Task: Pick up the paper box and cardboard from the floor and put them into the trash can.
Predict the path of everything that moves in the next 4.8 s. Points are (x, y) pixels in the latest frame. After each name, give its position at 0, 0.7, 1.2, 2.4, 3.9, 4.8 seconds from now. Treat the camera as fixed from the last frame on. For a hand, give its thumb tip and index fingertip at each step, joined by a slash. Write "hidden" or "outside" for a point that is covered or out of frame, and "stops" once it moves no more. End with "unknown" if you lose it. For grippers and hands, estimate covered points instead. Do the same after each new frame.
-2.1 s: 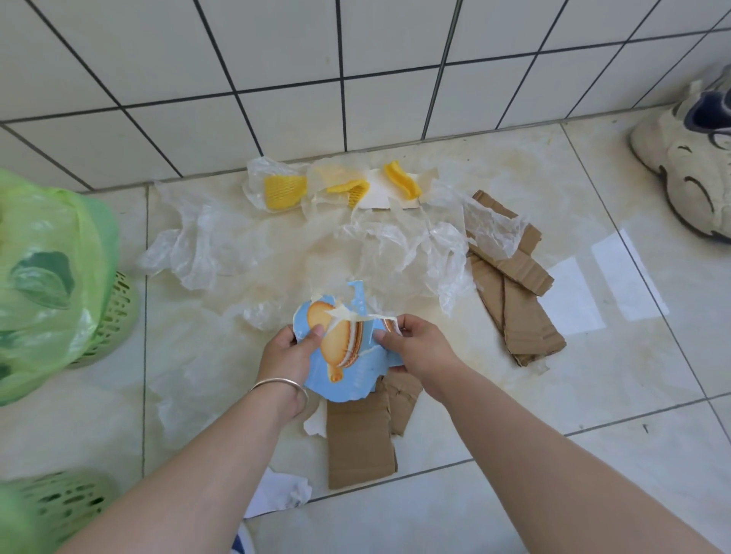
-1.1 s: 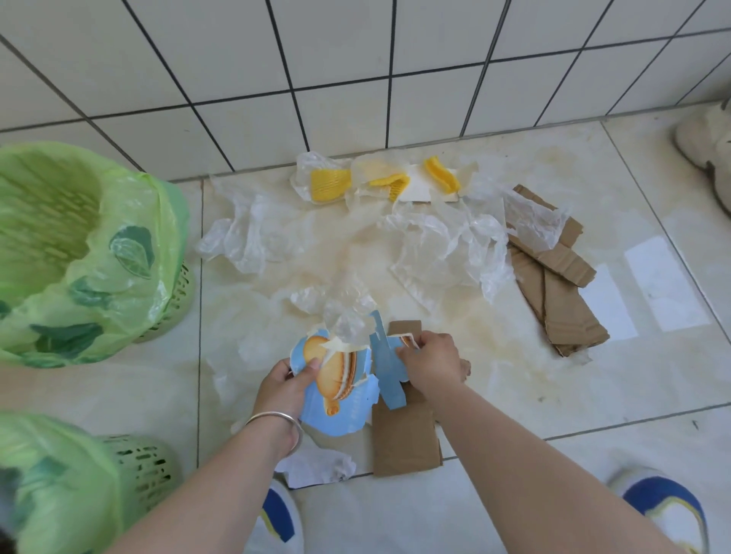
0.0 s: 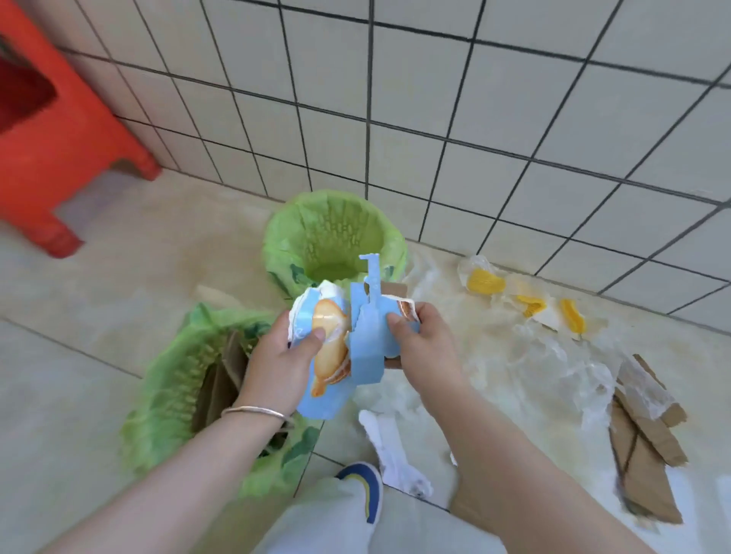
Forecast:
blue box piece with biscuit picture: (322, 348) (223, 373) hidden hidden hidden hidden
narrow torn blue box piece: (370, 326) (262, 362) (272, 358) hidden hidden hidden
small brown cardboard scrap: (394, 292) (246, 390) (251, 394) hidden hidden hidden
wide brown cardboard piece: (468, 505) (468, 505) (468, 505) (468, 505) (484, 482) (528, 483)
crumpled white paper: (405, 474) (405, 474) (405, 474) (405, 474) (485, 465) (534, 501)
torn white card piece: (380, 433) (380, 433) (380, 433) (382, 435) (422, 466) (468, 480)
small white and blue scrap: (458, 453) (458, 453) (458, 453) (458, 453) (458, 453) (497, 464)
left hand: (323, 327)/(326, 309) (214, 386)/(224, 381) (237, 370)/(237, 368) (390, 427)/(355, 409) (413, 428)/(411, 431) (468, 455)/(464, 452)
right hand: (393, 314)/(392, 313) (272, 375)/(271, 364) (258, 371)/(266, 385) (507, 493)/(503, 491) (493, 481)/(499, 483) (550, 485)/(541, 501)

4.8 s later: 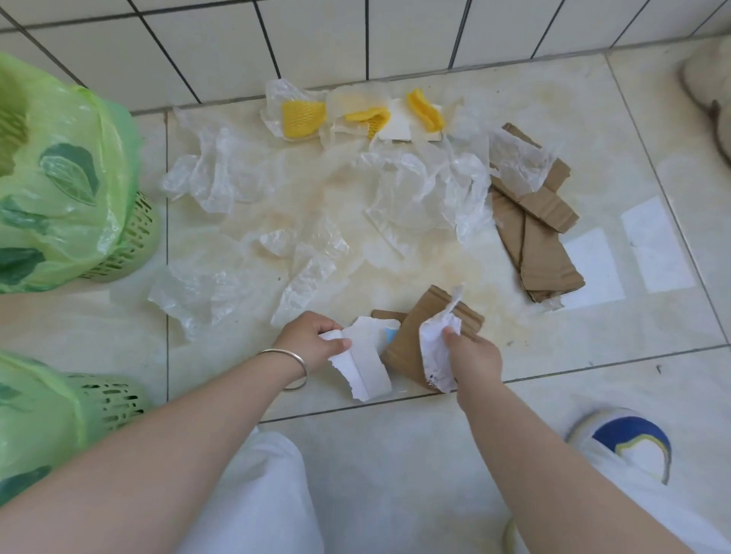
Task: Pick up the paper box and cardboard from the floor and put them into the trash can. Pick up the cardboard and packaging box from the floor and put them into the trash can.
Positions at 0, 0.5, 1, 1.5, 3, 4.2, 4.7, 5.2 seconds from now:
wide brown cardboard piece: (420, 335) (431, 314) (276, 282) outside hidden hidden hidden hidden
crumpled white paper: (437, 345) (432, 305) (309, 255) outside hidden hidden hidden hidden
torn white card piece: (360, 366) (378, 350) (247, 268) outside hidden hidden hidden hidden
small square cardboard piece: (386, 318) (386, 318) (386, 318) (386, 318) (386, 318) (433, 297) (535, 301) (471, 252)
crossed brown cardboard strips: (541, 200) (541, 200) (541, 200) (541, 200) (541, 200) (541, 200) (538, 176) (520, 184)
left hand: (347, 341)/(344, 339) (364, 323)/(359, 320) (248, 259)/(227, 259) outside outside (423, 331)/(418, 283) (525, 315)/(522, 265) (467, 268)/(451, 223)
right hand: (447, 322)/(445, 342) (448, 296)/(452, 306) (300, 229)/(304, 230) outside outside (477, 275)/(465, 279) (537, 195)/(557, 186) (518, 213)/(540, 184)

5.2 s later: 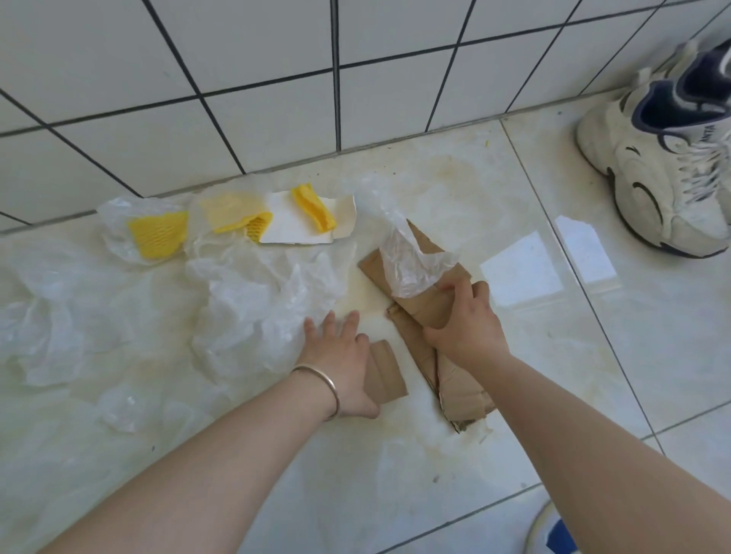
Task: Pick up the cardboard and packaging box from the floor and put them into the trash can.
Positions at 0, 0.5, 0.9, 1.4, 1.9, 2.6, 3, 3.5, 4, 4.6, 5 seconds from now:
small square cardboard piece: (383, 372) (332, 357) (313, 372) (314, 373) (297, 370) (206, 346) hidden hidden hidden hidden hidden
crossed brown cardboard strips: (425, 291) (385, 334) (345, 395) (333, 401) (321, 403) (215, 325) (171, 297) (154, 297) (124, 314) outside hidden
stack of long cardboard strips: (455, 383) (455, 383) (455, 383) (438, 356) (445, 364) (273, 364) (216, 308) (208, 305) (183, 319) outside hidden
flattened blue and white packaging box: (302, 219) (302, 219) (302, 219) (302, 219) (302, 219) (302, 219) (302, 219) (309, 214) (291, 206) outside hidden
left hand: (375, 404)/(359, 336) (360, 358)/(332, 345) (330, 375)/(297, 373) (323, 378)/(297, 365) (308, 375)/(282, 361) (229, 361)/(254, 367) (218, 298)/(226, 321) (209, 301)/(207, 310) (188, 311)/(190, 324) outside unknown
right hand: (427, 324)/(447, 285) (383, 390)/(425, 327) (356, 398)/(371, 347) (421, 372)/(478, 336) (445, 357)/(453, 361) (292, 340)/(298, 335) (243, 263)/(259, 280) (302, 244)/(292, 202) (312, 213)/(311, 221) outside unknown

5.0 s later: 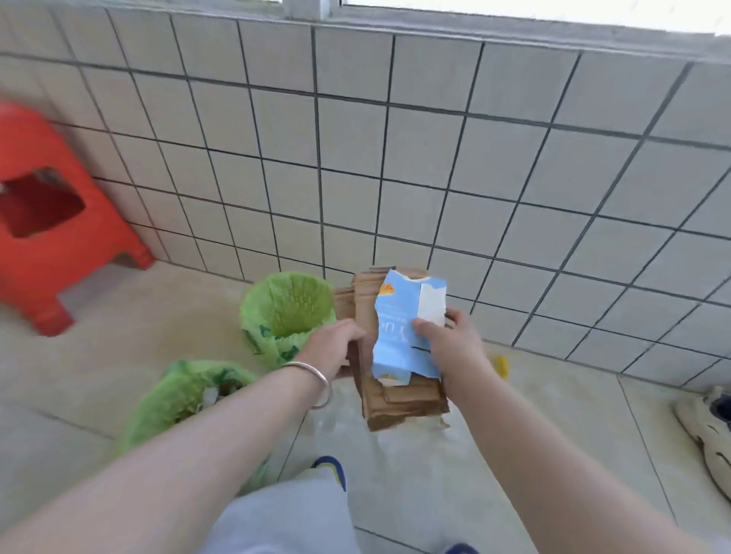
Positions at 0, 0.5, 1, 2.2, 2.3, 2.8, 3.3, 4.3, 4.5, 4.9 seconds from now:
crossed brown cardboard strips: (345, 306) (249, 391) (106, 372) (174, 418) (171, 415) (169, 424) stops
stack of long cardboard strips: (383, 360) (295, 424) (222, 378) (214, 433) (212, 430) (186, 444) (192, 450) (188, 460) (203, 458) (203, 458)
flattened blue and white packaging box: (408, 327) (318, 383) (224, 355) (221, 423) (219, 420) (185, 426) (189, 437) (185, 441) (199, 444) (199, 444)
left hand: (363, 334)/(366, 339) (277, 379)/(277, 406) (120, 391)/(82, 334) (169, 452)/(188, 421) (174, 456)/(191, 418) (164, 408)/(172, 377) (167, 390)/(170, 395) (167, 403)/(180, 402) (183, 429)/(195, 436) (215, 433)/(224, 425)
right hand: (414, 317)/(430, 305) (314, 382)/(323, 367) (245, 358)/(250, 351) (222, 461)/(223, 473) (219, 460)/(221, 469) (214, 421)/(216, 422) (217, 422)/(225, 418) (203, 440)/(227, 435) (219, 444)/(232, 431) (250, 450)/(258, 422)

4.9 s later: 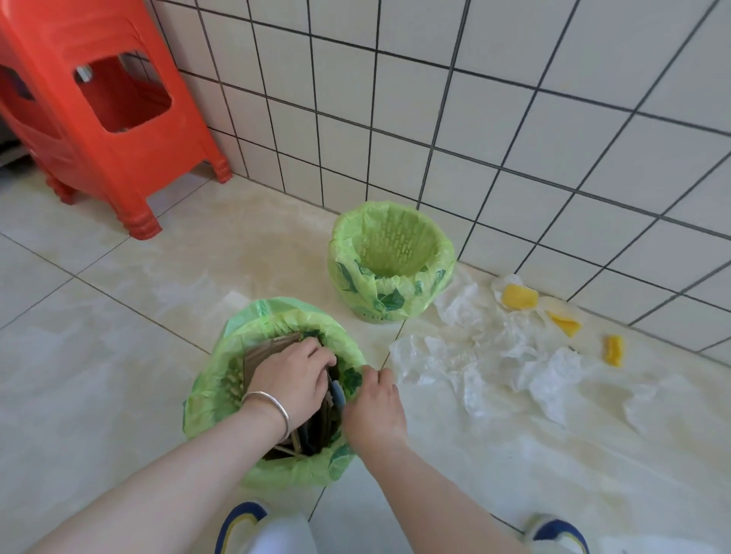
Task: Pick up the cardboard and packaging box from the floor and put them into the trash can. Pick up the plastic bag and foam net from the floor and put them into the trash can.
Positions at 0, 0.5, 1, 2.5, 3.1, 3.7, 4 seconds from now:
small clear plastic bag: (419, 358) (419, 358) (419, 358) (459, 356) (457, 362) (494, 324) (492, 281)
narrow clear plastic wrapper: (468, 383) (468, 383) (468, 383) (470, 341) (464, 365) (498, 329) (495, 276)
thin clear plastic bag: (508, 340) (508, 340) (508, 340) (508, 340) (508, 331) (538, 299) (500, 263)
left hand: (323, 374)/(332, 368) (501, 335)/(508, 328) (448, 361)/(448, 347) (467, 322)/(473, 336) (454, 340)/(462, 334) (504, 297)/(511, 297) (499, 253)/(519, 264)
right hand: (356, 397)/(362, 368) (517, 352)/(504, 346) (529, 396)/(523, 392) (470, 331)/(472, 327) (497, 333)/(495, 331) (540, 294)/(543, 288) (504, 273)/(494, 275)

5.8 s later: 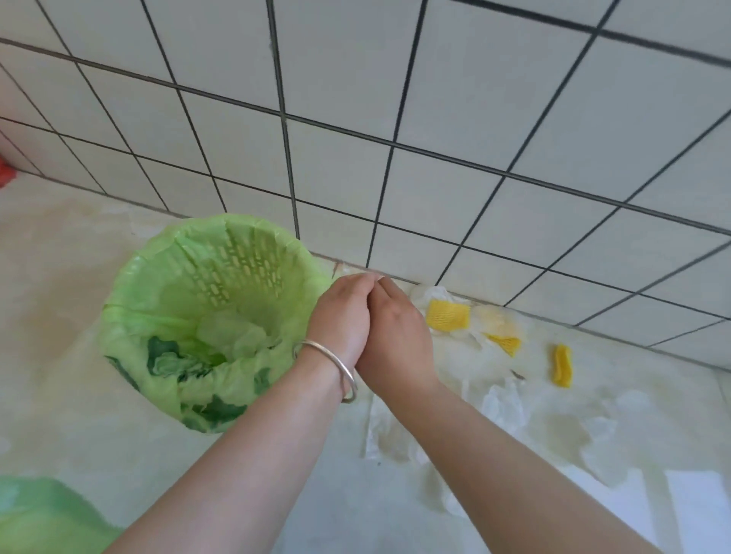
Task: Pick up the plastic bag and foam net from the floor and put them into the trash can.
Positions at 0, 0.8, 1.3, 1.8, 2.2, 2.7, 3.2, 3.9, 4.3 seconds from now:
large crumpled clear plastic bag: (491, 417) (491, 417) (484, 417) (481, 426) (498, 472) (486, 455) (394, 361) (430, 399) (447, 399)
long crumpled clear plastic bag: (356, 327) (356, 327) (356, 327) (356, 327) (356, 327) (356, 327) (356, 327) (383, 437) (378, 449)
left hand: (368, 278)/(378, 279) (428, 441)/(405, 397) (443, 451)/(433, 423) (449, 437)/(448, 455) (477, 450)/(483, 465) (452, 436)/(455, 443) (375, 383)/(367, 341) (413, 417)/(415, 427) (452, 415)/(463, 413)
right hand: (353, 315)/(354, 293) (455, 458)/(479, 411) (459, 462)/(477, 430) (449, 466)/(454, 467) (442, 490)/(443, 484) (457, 397)/(457, 383) (407, 425)/(421, 398) (418, 412)/(402, 405) (422, 362)/(403, 357)

